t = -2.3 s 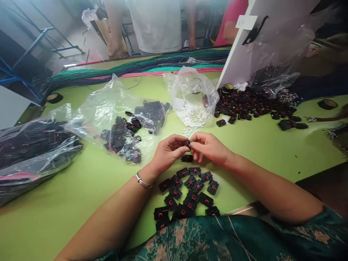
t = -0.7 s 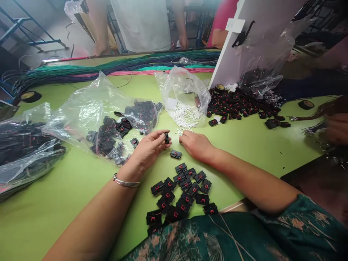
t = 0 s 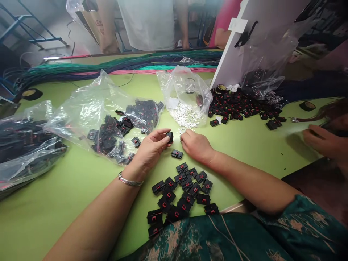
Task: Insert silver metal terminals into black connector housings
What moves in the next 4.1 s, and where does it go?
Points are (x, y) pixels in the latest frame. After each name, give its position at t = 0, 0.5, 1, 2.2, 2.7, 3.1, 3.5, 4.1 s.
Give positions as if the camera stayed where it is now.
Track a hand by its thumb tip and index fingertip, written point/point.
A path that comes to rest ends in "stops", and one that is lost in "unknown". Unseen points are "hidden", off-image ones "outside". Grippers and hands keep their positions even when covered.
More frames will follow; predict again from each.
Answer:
black connector housing with red clip: (170, 137) (176, 141) (177, 143) (175, 142) (172, 138) (173, 138) (175, 140) (166, 135)
left hand: (173, 138)/(171, 130) (177, 143)/(177, 133) (179, 145)/(179, 135) (179, 142)/(177, 136) (174, 139)/(172, 131) (175, 140)/(174, 132) (177, 141)/(176, 133) (170, 135)/(166, 127)
right hand: (184, 140)/(183, 141) (183, 142)/(184, 145) (183, 144)/(185, 147) (189, 137)/(186, 138) (192, 138)/(190, 140) (189, 140)/(188, 142) (190, 138)/(189, 141) (175, 149)/(176, 148)

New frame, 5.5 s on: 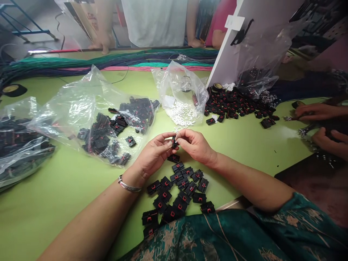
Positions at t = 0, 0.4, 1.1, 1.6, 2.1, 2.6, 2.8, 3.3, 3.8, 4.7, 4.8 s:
black connector housing with red clip: (174, 143) (176, 143) (179, 141) (177, 142) (180, 142) (180, 143) (179, 142) (181, 147) (179, 143) stops
left hand: (176, 144)/(176, 135) (178, 145)/(176, 136) (177, 145)/(175, 136) (179, 145)/(175, 139) (179, 146)/(175, 138) (177, 146)/(176, 138) (177, 146)/(175, 137) (182, 149)/(179, 142) (178, 146)/(176, 138) stops
right hand: (178, 141)/(176, 142) (177, 141)/(180, 138) (177, 141)/(179, 141) (176, 145)/(180, 144) (178, 143)/(180, 143) (179, 144)/(180, 144) (177, 143)/(179, 143) (181, 149)/(183, 146) stops

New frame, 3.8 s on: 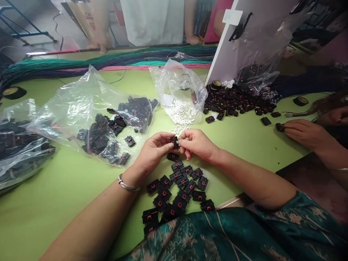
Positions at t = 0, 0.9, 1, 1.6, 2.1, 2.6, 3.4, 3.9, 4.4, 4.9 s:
black connector housing with red clip: (175, 142) (176, 143) (175, 143) (173, 156) (171, 162) stops
black connector housing with red clip: (130, 141) (130, 141) (130, 141) hidden hidden (137, 139) (167, 142) (172, 142) (175, 145) (175, 145)
left hand: (177, 145)/(174, 137) (177, 145)/(175, 137) (178, 145)/(175, 138) (139, 133)/(136, 138) (133, 152)/(134, 154) (144, 141)/(143, 146) (167, 144)/(171, 140) (172, 141)/(174, 136) (175, 145)/(179, 140) (176, 144)/(178, 138)
right hand: (177, 143)/(179, 144) (178, 145)/(180, 144) (178, 145)/(180, 144) (173, 149)/(182, 153) (189, 130)/(183, 128) (189, 137)/(183, 138) (196, 143)/(196, 146) (186, 141)/(184, 143) (181, 147)/(181, 147) (179, 145)/(180, 145)

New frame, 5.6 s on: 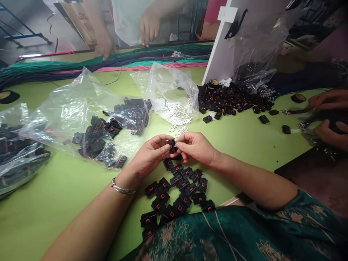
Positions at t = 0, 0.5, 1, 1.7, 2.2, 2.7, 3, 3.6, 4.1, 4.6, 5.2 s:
black connector housing with red clip: (172, 146) (169, 142) (164, 138) (170, 143) stops
left hand: (173, 147)/(173, 140) (170, 141)/(168, 135) (164, 136)/(163, 131) (169, 143)/(172, 136) (170, 144)/(172, 137) (171, 147)/(172, 139) (170, 144)/(170, 137) (171, 144)/(170, 138) (171, 145)/(171, 138) stops
right hand: (175, 145)/(177, 147) (180, 137)/(181, 139) (175, 136)/(179, 137) (174, 139)/(173, 141) (171, 142)/(173, 143) (171, 143)/(175, 144) (172, 140)/(173, 143) (172, 144)/(176, 144) (174, 143)/(176, 144) (172, 143)/(176, 144) (174, 146)/(177, 145)

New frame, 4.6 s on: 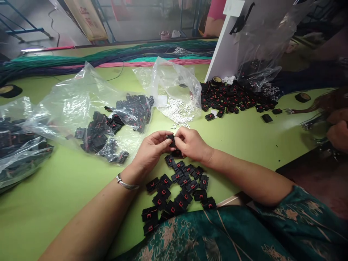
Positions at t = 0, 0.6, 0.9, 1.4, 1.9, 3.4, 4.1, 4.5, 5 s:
black connector housing with red clip: (172, 141) (174, 142) (174, 139) (174, 141) (173, 140) (173, 159) stops
black connector housing with red clip: hidden hidden hidden hidden hidden (136, 141) (128, 131) (169, 138) (174, 142)
left hand: (175, 141)/(173, 134) (175, 143)/(175, 136) (175, 141)/(174, 134) (175, 142)/(174, 136) (176, 142)/(172, 135) (124, 138)/(133, 136) (133, 134)/(134, 128) (172, 139)/(172, 131) (176, 143)/(176, 136)
right hand: (174, 140)/(178, 141) (176, 142)/(179, 141) (175, 140)/(179, 140) (177, 143)/(180, 142) (175, 135)/(179, 142) (194, 130)/(192, 133) (194, 131)/(192, 134) (191, 131)/(190, 133) (179, 142)/(179, 142)

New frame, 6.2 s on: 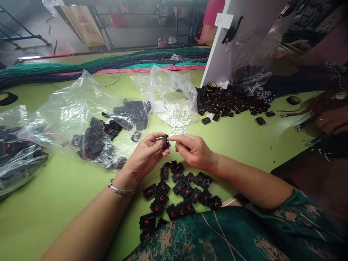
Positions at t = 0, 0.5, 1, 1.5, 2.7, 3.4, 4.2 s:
left hand: (166, 142)/(165, 136) (165, 140)/(163, 134) (165, 140)/(163, 134) (166, 141)/(165, 134) (170, 144)/(168, 138) (171, 146)/(171, 137) (175, 148)/(173, 141)
right hand: (179, 144)/(169, 139) (189, 136)/(187, 139) (187, 134)/(185, 136) (184, 137)/(183, 139) (174, 146)/(170, 146) (176, 142)/(174, 144) (176, 147)/(178, 149)

